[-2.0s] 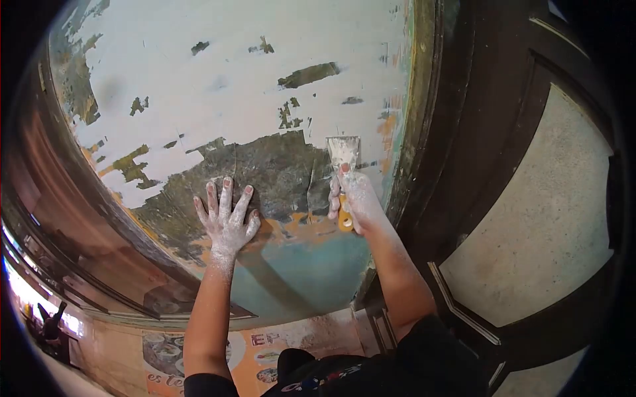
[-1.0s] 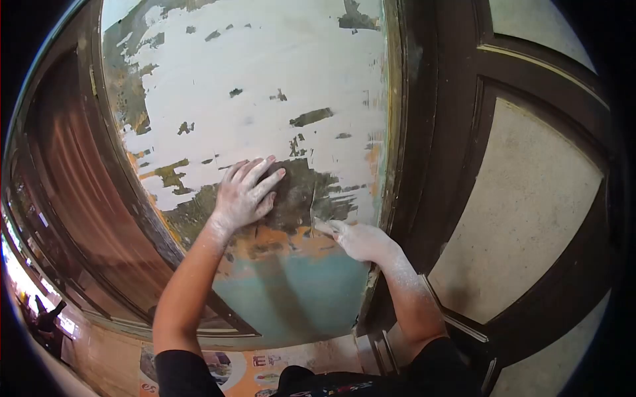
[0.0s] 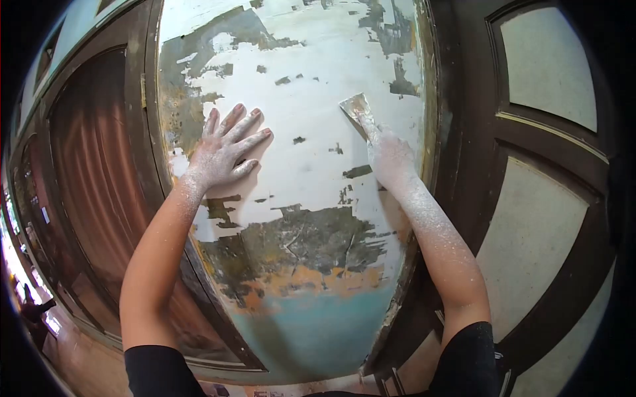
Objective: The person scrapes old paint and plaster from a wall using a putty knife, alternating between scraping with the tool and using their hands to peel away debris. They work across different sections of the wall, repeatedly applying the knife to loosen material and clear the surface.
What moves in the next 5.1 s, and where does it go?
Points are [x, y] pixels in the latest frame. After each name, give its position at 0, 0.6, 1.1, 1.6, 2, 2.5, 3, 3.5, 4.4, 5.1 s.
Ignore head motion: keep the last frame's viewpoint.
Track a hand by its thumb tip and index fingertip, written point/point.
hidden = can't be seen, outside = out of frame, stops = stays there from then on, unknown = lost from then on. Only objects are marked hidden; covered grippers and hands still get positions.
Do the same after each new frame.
putty knife with yellow handle: [369, 125] [337, 78] [332, 61] [319, 19] [314, 8] [310, 46] [303, 38] [299, 19] [285, 18] [282, 46]
right hand: [375, 141]/[365, 114] [341, 81]/[341, 72] [335, 69]/[333, 58] [323, 26]/[318, 13] [315, 17]/[319, 15] [317, 49]/[312, 42] [313, 45]/[310, 38] [303, 24]/[307, 21] [290, 19]/[295, 17] [296, 46]/[289, 38]

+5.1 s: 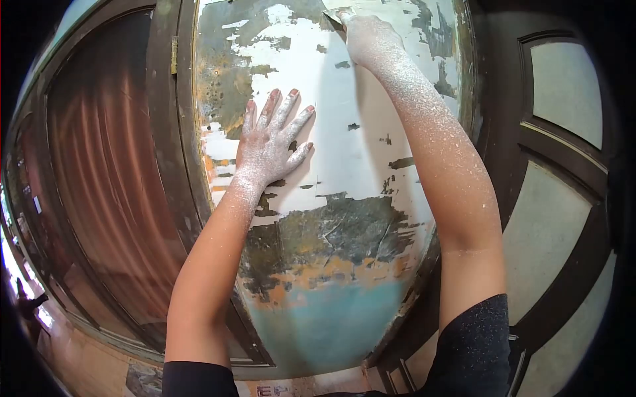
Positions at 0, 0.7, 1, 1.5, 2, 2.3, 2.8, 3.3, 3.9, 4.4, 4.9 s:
putty knife with yellow handle: [343, 30] [331, 8] [330, 7] [330, 5] [353, 52] [361, 53] [359, 52] [369, 92] [360, 258] [340, 259] [319, 250]
right hand: [360, 33]/[349, 24] outside/[341, 6] outside [337, 9]/[335, 0] [366, 64]/[361, 60] [375, 68]/[369, 59] [372, 66]/[365, 57] [373, 105]/[367, 79] [358, 265]/[359, 244] [340, 268]/[340, 245] [318, 261]/[319, 234]

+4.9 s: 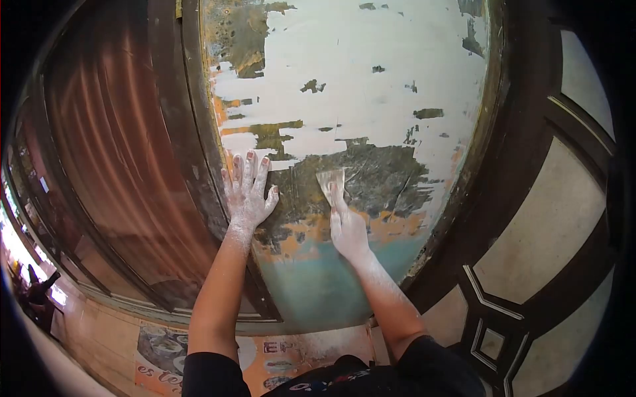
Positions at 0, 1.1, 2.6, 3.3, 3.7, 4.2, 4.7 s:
putty knife with yellow handle: [336, 199] [394, 165] [415, 230] [429, 208] [424, 227] [428, 227] [434, 213]
left hand: [270, 187]/[264, 157] [269, 186]/[261, 156] [329, 203]/[318, 178] [365, 192]/[368, 169] stops
right hand: [334, 211]/[337, 182] [391, 177]/[395, 154] [411, 236]/[416, 219] [422, 218]/[429, 200] [417, 238]/[425, 218] [422, 236]/[429, 217] [428, 223]/[437, 202]

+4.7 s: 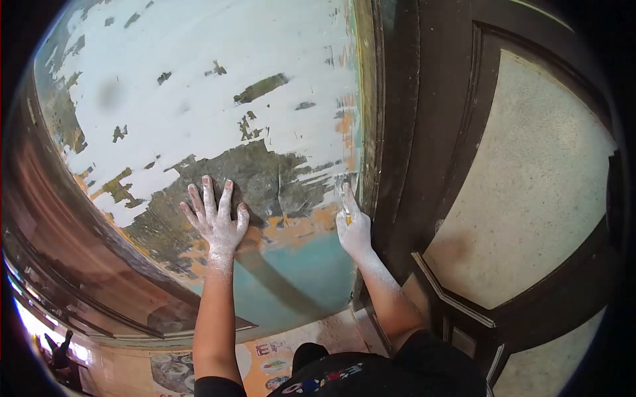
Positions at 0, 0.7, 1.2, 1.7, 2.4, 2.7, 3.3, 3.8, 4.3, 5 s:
putty knife with yellow handle: [347, 201] [346, 217] [346, 213] [335, 203] [326, 183] [329, 181] [323, 181] [328, 184] [330, 172] [321, 157]
right hand: [342, 215]/[347, 188] [343, 225]/[346, 201] [343, 225]/[345, 200] [332, 208]/[332, 189] [319, 188]/[308, 181] [336, 174]/[323, 170] [300, 202]/[316, 163] [309, 198]/[314, 177] [325, 162]/[318, 171] [312, 138]/[306, 146]

